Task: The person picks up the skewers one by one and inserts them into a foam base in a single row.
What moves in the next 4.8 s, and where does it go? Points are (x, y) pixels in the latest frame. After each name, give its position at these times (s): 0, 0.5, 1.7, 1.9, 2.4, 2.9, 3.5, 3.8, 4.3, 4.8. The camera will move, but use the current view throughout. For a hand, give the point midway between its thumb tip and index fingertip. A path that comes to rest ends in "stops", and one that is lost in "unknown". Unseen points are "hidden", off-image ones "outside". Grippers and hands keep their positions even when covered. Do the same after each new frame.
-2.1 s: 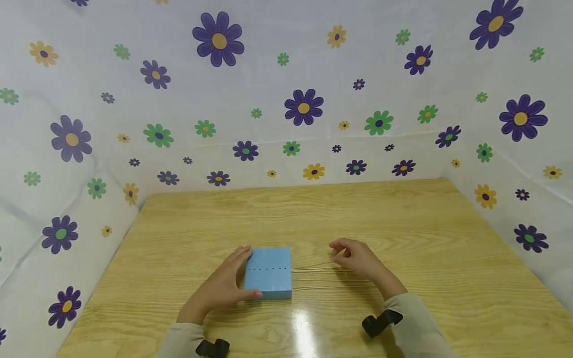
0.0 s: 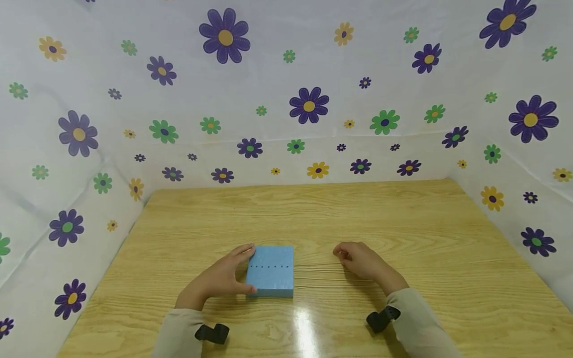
thin bamboo skewer: (336, 264) (336, 264) (335, 234) (331, 233) (320, 226) (308, 226) (286, 229) (272, 233) (256, 234) (251, 238)
right hand: (337, 255) (336, 254) (335, 238) (330, 237) (319, 238) (307, 239) (284, 239) (271, 244) (256, 247) (252, 249)

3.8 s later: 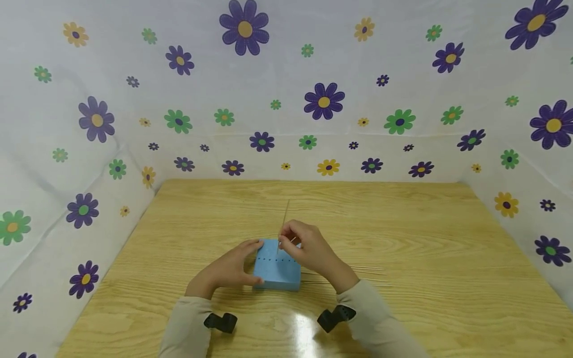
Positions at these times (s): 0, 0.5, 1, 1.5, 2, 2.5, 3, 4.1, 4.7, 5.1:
thin bamboo skewer: (283, 228) (267, 228) (262, 232) stops
right hand: (281, 239) (267, 240) (263, 242) (262, 247) (262, 249) (275, 245) (298, 244) (344, 244) (357, 247) (357, 251)

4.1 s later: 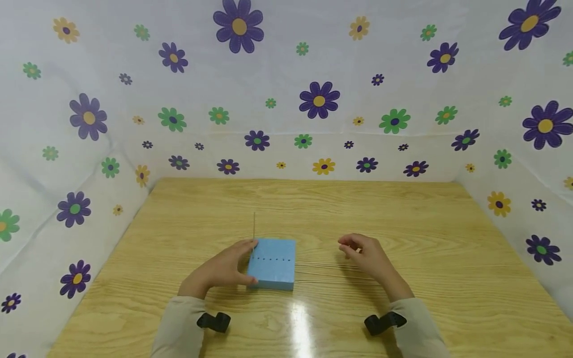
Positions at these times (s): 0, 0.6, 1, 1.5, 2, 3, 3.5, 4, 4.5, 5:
thin bamboo skewer: (337, 264) (337, 264) (337, 264) (337, 264) (336, 263) (336, 263) (335, 259) (338, 237) (331, 215) (324, 215)
right hand: (338, 243) (352, 246) (352, 250) (349, 259) (348, 261) (350, 259) (349, 253) (347, 244) (333, 231) (320, 232)

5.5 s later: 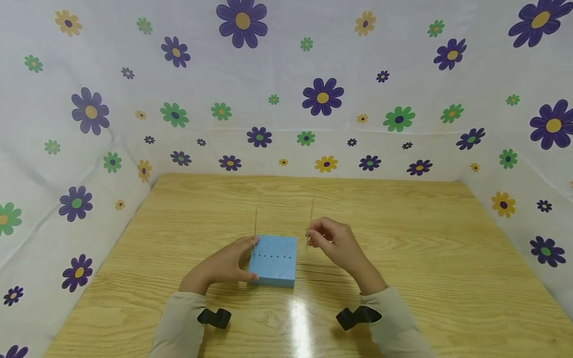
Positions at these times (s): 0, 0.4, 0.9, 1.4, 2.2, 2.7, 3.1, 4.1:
thin bamboo skewer: (311, 219) (301, 218) (287, 217) (271, 219) (264, 224) (261, 231) stops
right hand: (308, 232) (298, 233) (284, 234) (270, 235) (263, 240) (263, 244) (262, 248) (273, 245)

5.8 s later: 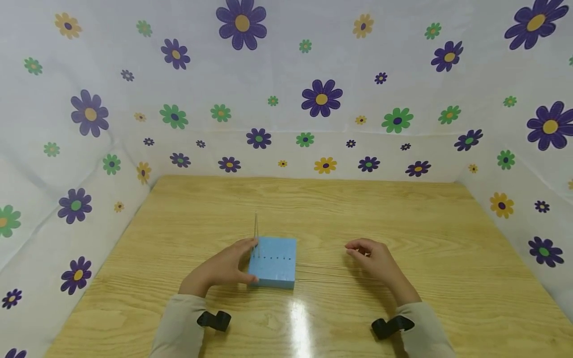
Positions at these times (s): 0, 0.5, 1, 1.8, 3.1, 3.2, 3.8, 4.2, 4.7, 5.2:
thin bamboo skewer: (339, 267) (339, 267) (339, 267) (339, 268) (340, 263) (340, 261) (344, 231) (338, 210) (328, 208) (322, 207)
right hand: (346, 247) (352, 253) (351, 258) (350, 262) (356, 253) (357, 252) (352, 236) (340, 228) (324, 227) (316, 226)

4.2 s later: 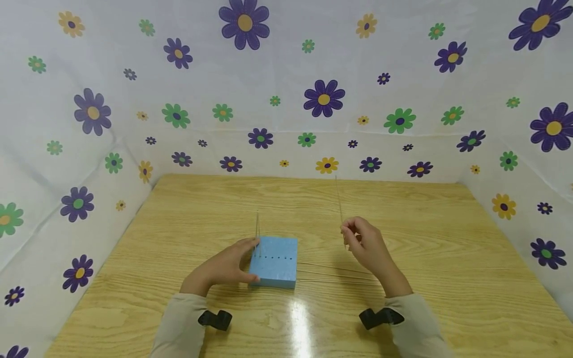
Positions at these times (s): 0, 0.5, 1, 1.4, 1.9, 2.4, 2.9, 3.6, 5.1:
thin bamboo skewer: (340, 211) (330, 208) (324, 207) (312, 209) (287, 214) (274, 221) (269, 227) (265, 233) (264, 235)
right hand: (342, 229) (326, 227) (318, 226) (307, 226) (284, 232) (272, 238) (269, 242) (267, 250) (313, 243)

